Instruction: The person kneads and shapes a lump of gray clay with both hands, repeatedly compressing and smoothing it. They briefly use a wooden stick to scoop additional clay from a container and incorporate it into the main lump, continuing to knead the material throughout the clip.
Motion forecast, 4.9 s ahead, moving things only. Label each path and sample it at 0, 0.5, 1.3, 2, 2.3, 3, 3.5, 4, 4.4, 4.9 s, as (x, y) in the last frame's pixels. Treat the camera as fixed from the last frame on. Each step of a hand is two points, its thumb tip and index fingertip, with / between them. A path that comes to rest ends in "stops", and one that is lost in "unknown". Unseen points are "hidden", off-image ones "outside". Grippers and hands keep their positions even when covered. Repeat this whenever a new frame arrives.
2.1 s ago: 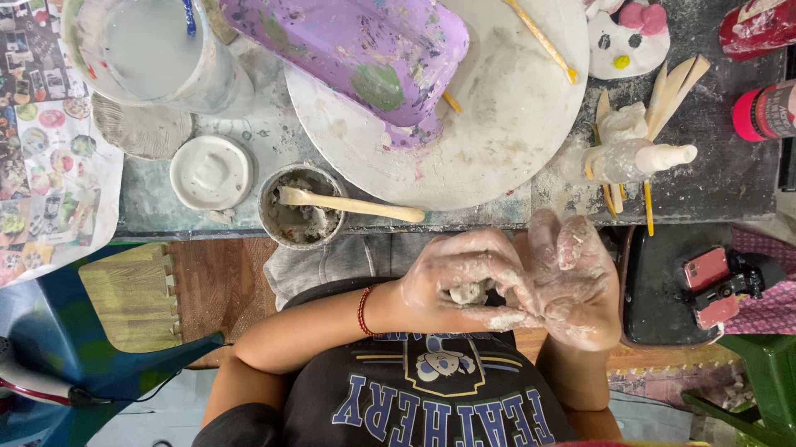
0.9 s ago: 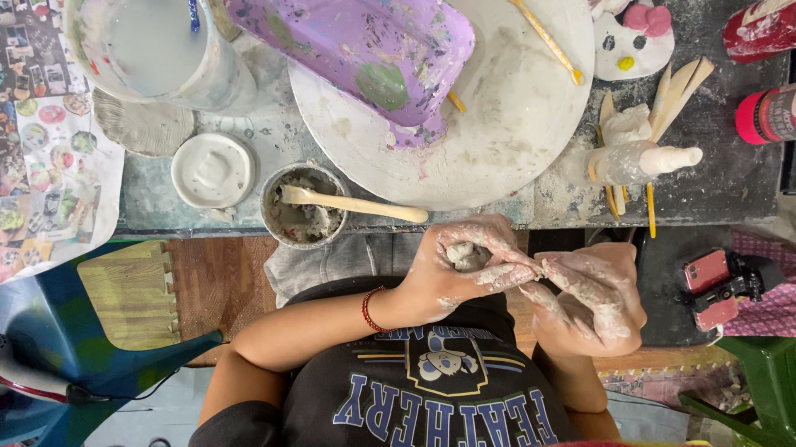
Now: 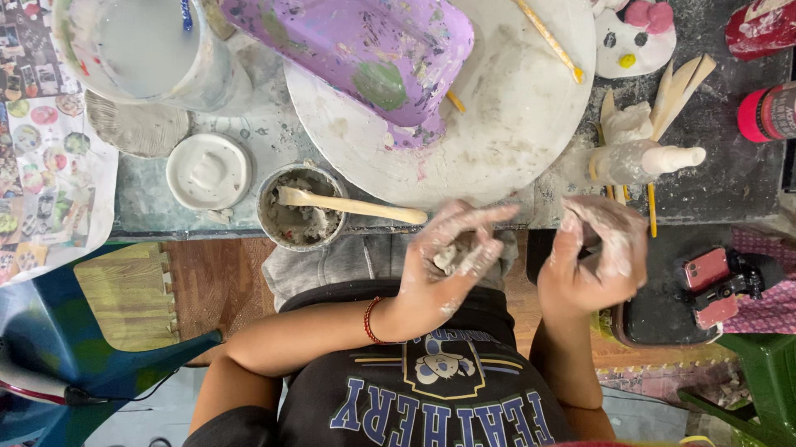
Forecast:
lump of gray clay: (450, 257) (446, 253) (457, 261) (478, 272) (482, 277) (474, 281) (476, 280) (473, 280) (483, 279) (483, 274)
left hand: (497, 251)/(510, 211) (490, 243)/(501, 205) (442, 237)/(489, 202) (442, 267)/(472, 170) (438, 260)/(477, 173) (457, 225)/(494, 165) (465, 226)/(505, 173) (462, 227)/(512, 166) (455, 237)/(494, 165) (459, 266)/(477, 168)
right hand: (571, 209)/(578, 200) (544, 218)/(526, 184) (567, 227)/(551, 203) (469, 290)/(511, 256) (468, 315)/(523, 260) (488, 269)/(494, 254) (498, 262)/(500, 250) (507, 278)/(512, 240) (482, 282)/(496, 257) (500, 268)/(507, 250)

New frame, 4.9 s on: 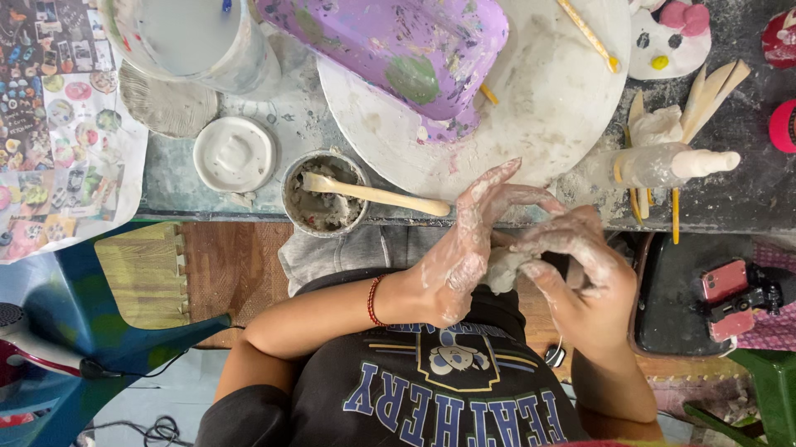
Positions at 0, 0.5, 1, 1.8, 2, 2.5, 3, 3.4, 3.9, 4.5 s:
lump of gray clay: (504, 268) (506, 272) (509, 279) (505, 285) (500, 293) (501, 310) (495, 307) (485, 283) (492, 281) (497, 285)
left hand: (484, 258)/(503, 162) (488, 268)/(506, 171) (501, 292)/(520, 194) (508, 281)/(525, 202) (503, 280)/(517, 201) (506, 301)/(525, 257) (469, 281)/(480, 255) (453, 239)/(504, 214) (500, 247)/(521, 262) (499, 237)/(529, 226)
right hand: (520, 264)/(528, 246) (519, 267)/(531, 249) (511, 290)/(521, 269) (517, 278)/(521, 261) (515, 294)/(528, 257) (499, 277)/(473, 238) (499, 283)/(475, 239) (502, 283)/(505, 217) (510, 276)/(529, 275) (501, 289)/(515, 265)

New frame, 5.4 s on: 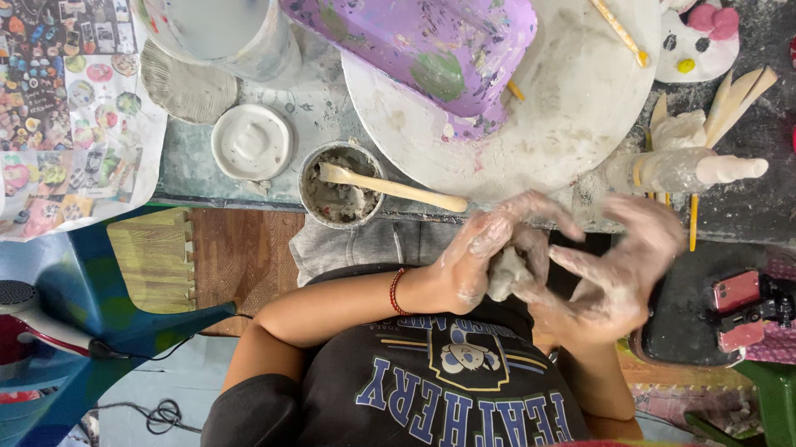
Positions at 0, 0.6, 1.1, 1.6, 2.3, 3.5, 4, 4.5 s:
lump of gray clay: (507, 273) (518, 271) (521, 257) (524, 255) (509, 267) stops
left hand: (500, 217)/(565, 232) (507, 254)/(555, 232) (514, 273)/(540, 230) (529, 263)/(552, 213) (503, 191)/(567, 216) (506, 209)/(559, 197) (501, 203)/(559, 197) (511, 206)/(552, 193)
right hand: (530, 282)/(558, 261) (546, 266)/(556, 247) (526, 279)/(552, 277) (534, 279)/(555, 270) (528, 284)/(553, 280) (525, 275)/(546, 263) (518, 277)/(541, 263) (526, 274)/(539, 267)

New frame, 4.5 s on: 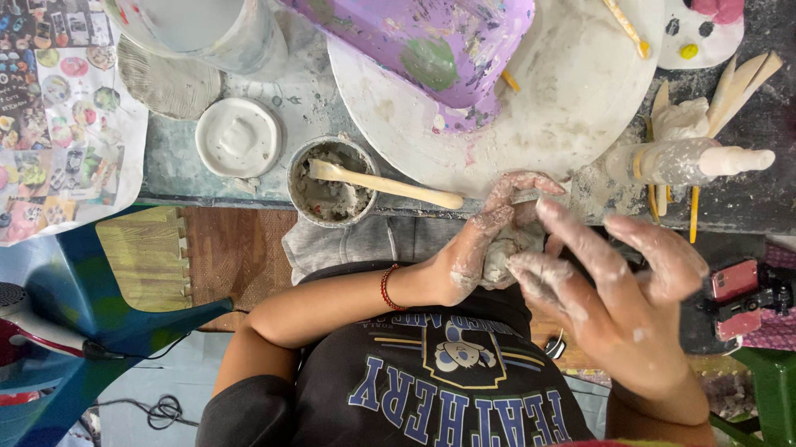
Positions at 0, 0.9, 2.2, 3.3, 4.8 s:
lump of gray clay: (501, 261) (501, 258) (487, 249) (490, 248) (493, 229)
left hand: (506, 201)/(549, 185) (493, 196)/(555, 190) (474, 195)/(528, 191) (465, 192)/(531, 188) (540, 245)/(548, 234)
right hand: (522, 270)/(536, 263) (613, 268)/(607, 225) (615, 227)/(598, 206) (558, 190)/(567, 163) (555, 237)/(567, 223)

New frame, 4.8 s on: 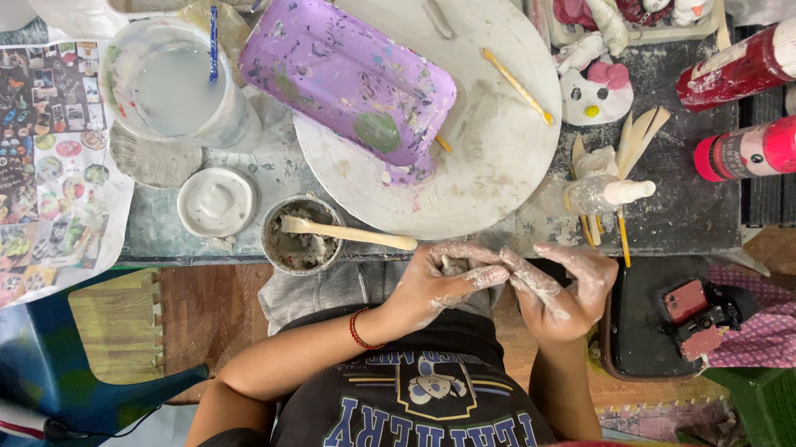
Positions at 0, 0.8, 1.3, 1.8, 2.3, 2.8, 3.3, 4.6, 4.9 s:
lump of gray clay: (453, 267) (464, 278) (468, 281) (505, 292) (510, 292) (494, 276) (496, 274) (617, 155) (468, 149)
left hand: (493, 278)/(500, 268) (495, 285)/(509, 286) (501, 268)/(527, 273) (538, 272)/(556, 283) (545, 264)/(522, 293) (517, 246)/(503, 277) (519, 246)/(524, 270) (307, 140)/outside (291, 62)/outside
right hand: (507, 271)/(514, 258) (494, 287)/(516, 268) (540, 270)/(550, 268) (549, 288)/(556, 290) (548, 293)/(546, 291) (631, 239)/(652, 218) (664, 239)/(665, 234) (658, 137)/(658, 83) (481, 275)/(443, 113)

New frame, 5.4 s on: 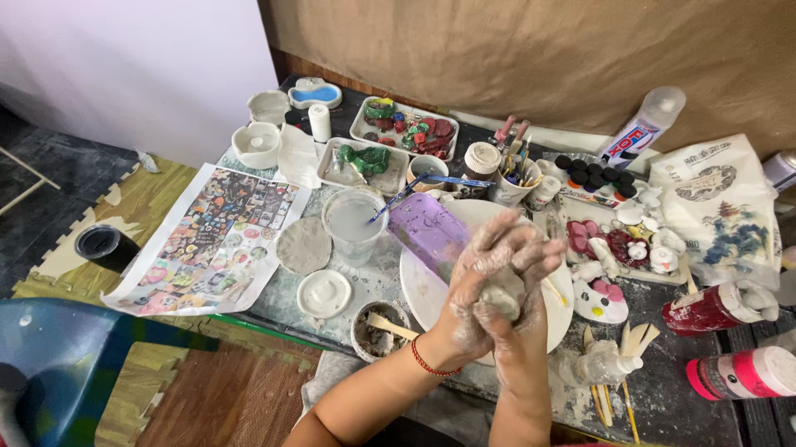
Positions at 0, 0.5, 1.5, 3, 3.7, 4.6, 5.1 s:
lump of gray clay: (500, 296) (491, 294) (499, 289) (514, 282) (512, 258) (511, 277) (512, 267)
left hand: (494, 253)/(517, 210) (468, 240)/(488, 279) (478, 267)/(498, 192) (500, 290)/(500, 246) (493, 280)/(509, 243) (514, 318)/(503, 259) (501, 297)/(505, 254)
right hand: (488, 306)/(509, 245) (484, 310)/(498, 268) (503, 297)/(526, 250) (557, 305)/(529, 258) (569, 302)/(578, 303) (525, 286)/(547, 290) (549, 299)/(553, 292)

